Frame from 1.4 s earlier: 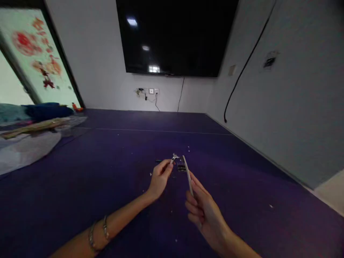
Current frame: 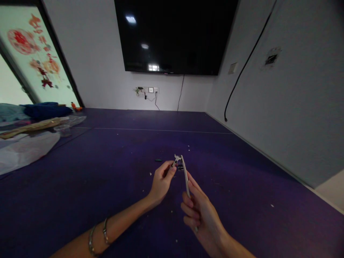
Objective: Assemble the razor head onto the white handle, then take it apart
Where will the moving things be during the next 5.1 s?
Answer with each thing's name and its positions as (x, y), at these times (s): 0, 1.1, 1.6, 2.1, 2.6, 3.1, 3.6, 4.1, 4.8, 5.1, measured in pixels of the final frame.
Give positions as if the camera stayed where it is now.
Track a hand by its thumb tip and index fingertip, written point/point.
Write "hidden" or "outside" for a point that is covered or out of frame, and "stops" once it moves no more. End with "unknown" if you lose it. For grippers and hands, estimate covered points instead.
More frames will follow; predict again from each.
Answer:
razor handle: (174, 163) (169, 159) (171, 162) (174, 165) (175, 165) (178, 181) (177, 167) (175, 168) (175, 165) (172, 162)
white toothbrush: (187, 179) (195, 172) (198, 158) (195, 166) (194, 167) (192, 168) (200, 165) (198, 166) (203, 163) (199, 157)
left hand: (176, 166)/(178, 165) (169, 159)/(174, 164) (174, 162)/(175, 163) (175, 165)/(178, 167) (177, 167)/(180, 172) (180, 171)/(183, 179) (177, 167)/(179, 173) (177, 168)/(179, 171) (175, 165)/(177, 170) (175, 163)/(177, 166)
right hand: (188, 182)/(184, 174) (197, 174)/(188, 169) (200, 160)/(196, 166) (195, 166)/(194, 172) (194, 167)/(194, 173) (193, 168)/(194, 175) (199, 164)/(199, 170) (199, 166)/(197, 168) (203, 162)/(203, 165) (197, 160)/(194, 161)

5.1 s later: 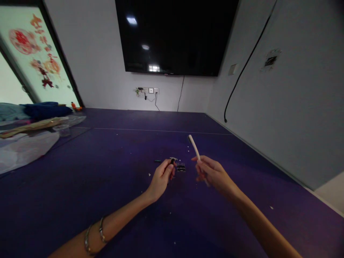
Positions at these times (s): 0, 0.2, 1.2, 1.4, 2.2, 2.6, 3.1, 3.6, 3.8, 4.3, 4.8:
razor handle: (171, 163) (169, 163) (172, 165) (170, 164) (169, 173) (170, 181) (170, 183) (170, 181) (168, 177) (173, 167) (168, 159)
white toothbrush: (198, 158) (181, 174) (179, 183) (174, 195) (191, 160) (181, 166) (182, 166) (184, 165) (189, 164) (188, 164) (194, 162)
left hand: (174, 164)/(176, 167) (173, 164)/(175, 166) (175, 166)/(177, 169) (175, 164)/(176, 169) (174, 165)/(173, 171) (175, 173)/(175, 176) (175, 173)/(174, 177) (176, 173)/(175, 177) (174, 167)/(174, 171) (178, 167)/(180, 170) (171, 160)/(173, 161)
right hand: (197, 161)/(193, 162) (183, 175)/(179, 181) (181, 184)/(175, 192) (179, 191)/(173, 199) (192, 158)/(187, 159) (182, 163)/(187, 173) (183, 164)/(189, 174) (184, 163)/(190, 175) (190, 162)/(196, 173) (189, 163)/(193, 172) (194, 160)/(196, 167)

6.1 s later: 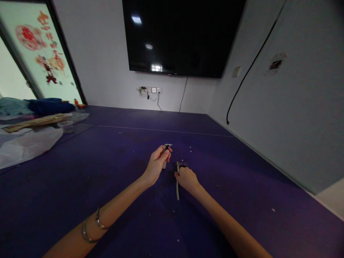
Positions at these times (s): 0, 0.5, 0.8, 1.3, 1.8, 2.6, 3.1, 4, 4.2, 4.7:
razor handle: (166, 156) (167, 160) (169, 164) (170, 166) (172, 167) (177, 171) (177, 172) (174, 171) (171, 166) (170, 166)
dark razor cartridge with green strip: hidden hidden (182, 166) (183, 165) (185, 157) (179, 161) (179, 162) (179, 157) (171, 153) (170, 150)
left hand: (169, 151)/(171, 152) (170, 154)/(172, 156) (173, 159)/(175, 161) (175, 161)/(176, 162) (176, 162)/(177, 161) (183, 175)/(176, 174) (183, 175)/(174, 175) (181, 167)/(179, 168) (175, 157)/(177, 157) (174, 155)/(178, 156)
right hand: (176, 172)/(178, 175) (188, 164)/(186, 165) (185, 167)/(183, 166) (186, 166)/(184, 167) (189, 159)/(185, 158) (185, 163)/(180, 161) (184, 163)/(179, 164) (187, 156)/(183, 153) (189, 154)/(187, 158) (169, 175)/(172, 181)

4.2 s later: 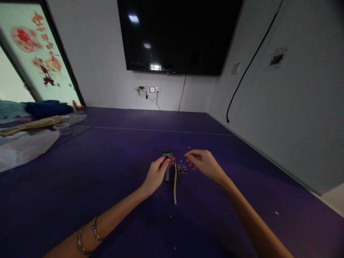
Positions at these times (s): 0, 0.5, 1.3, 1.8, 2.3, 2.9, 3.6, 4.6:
razor handle: (167, 168) (167, 168) (169, 177) stops
dark razor cartridge with green strip: (158, 162) (158, 162) (158, 162) (158, 162) (159, 162) (161, 161) (177, 167) (183, 165)
dark razor cartridge with green strip: (168, 154) (167, 151) (170, 165) stops
left hand: (171, 159)/(174, 158) (171, 157)/(176, 158) (153, 149)/(154, 155) (154, 158)/(154, 160) (157, 162)/(159, 162) (159, 161)/(161, 162) (175, 170)/(177, 170) (165, 157)/(168, 160)
right hand: (186, 155)/(184, 160) (166, 177)/(169, 184) (168, 180)/(171, 185) (170, 175)/(175, 181) (188, 169)/(193, 177) (188, 165)/(190, 171) (183, 170)/(178, 169) (187, 166)/(185, 166)

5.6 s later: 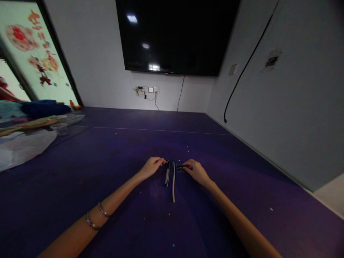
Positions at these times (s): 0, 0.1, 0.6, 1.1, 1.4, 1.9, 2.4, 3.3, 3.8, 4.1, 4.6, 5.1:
razor handle: (167, 175) (167, 175) (167, 175) (167, 175) (167, 175) (167, 175) (168, 174) (172, 165) (196, 166) (225, 172) (229, 177) (233, 179)
white toothbrush: (174, 182) (174, 182) (174, 182) (174, 182) (174, 182) (174, 182) (174, 182) (174, 182) (174, 182) (174, 182) (174, 181) (184, 176)
dark razor cartridge with green strip: (168, 162) (168, 162) (168, 162) (168, 162) (168, 162) (168, 162) (168, 162) (173, 152) (195, 149) (219, 159) (221, 164) hidden
left hand: (164, 159)/(167, 163) (164, 160)/(167, 164) (164, 160)/(168, 165) (165, 161)/(168, 166) (164, 162)/(167, 167) (168, 171)/(164, 177) (170, 181)/(164, 181) (172, 172)/(168, 174) (176, 176)/(172, 180) (178, 181)/(171, 185) (174, 180)/(170, 183) (182, 177)/(178, 180)
right hand: (184, 167)/(182, 166) (185, 167)/(182, 166) (185, 167)/(181, 166) (185, 167)/(181, 166) (182, 168)/(180, 167) (181, 169)/(180, 167) (182, 173)/(180, 168) (176, 165)/(176, 162) (195, 161)/(192, 159) (223, 168)/(222, 171) (229, 174)/(226, 174) (204, 167)/(202, 162)

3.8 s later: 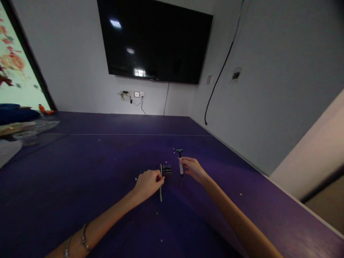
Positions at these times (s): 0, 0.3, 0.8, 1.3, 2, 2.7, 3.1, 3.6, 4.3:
razor handle: (181, 165) (206, 168) (210, 172) (212, 174) (216, 177) stops
white toothbrush: (161, 183) (161, 183) (161, 182) (171, 176) (212, 167) (220, 174) (220, 176) (226, 181) (226, 181)
clear cartridge tray: (167, 169) (167, 169) (167, 169) (167, 169) (167, 169) (167, 169) (167, 169) (171, 169) (201, 170)
dark razor cartridge with green strip: (180, 150) (201, 158) (204, 162) hidden hidden (205, 163) stops
left hand: (163, 178)/(159, 181) (165, 182)/(159, 187) (162, 182)/(158, 185) (169, 177)/(165, 181) (171, 171)/(168, 174) (167, 175)/(166, 165) (165, 173)/(166, 163) (168, 173)/(171, 162) (178, 179)/(179, 165)
right hand: (180, 161)/(178, 160) (205, 165)/(204, 169) (210, 171)/(207, 171) (188, 166)/(187, 162) (205, 158)/(204, 162) (213, 169)/(215, 171) (213, 168)/(214, 171) (206, 166)/(204, 162) (202, 176)/(196, 163)

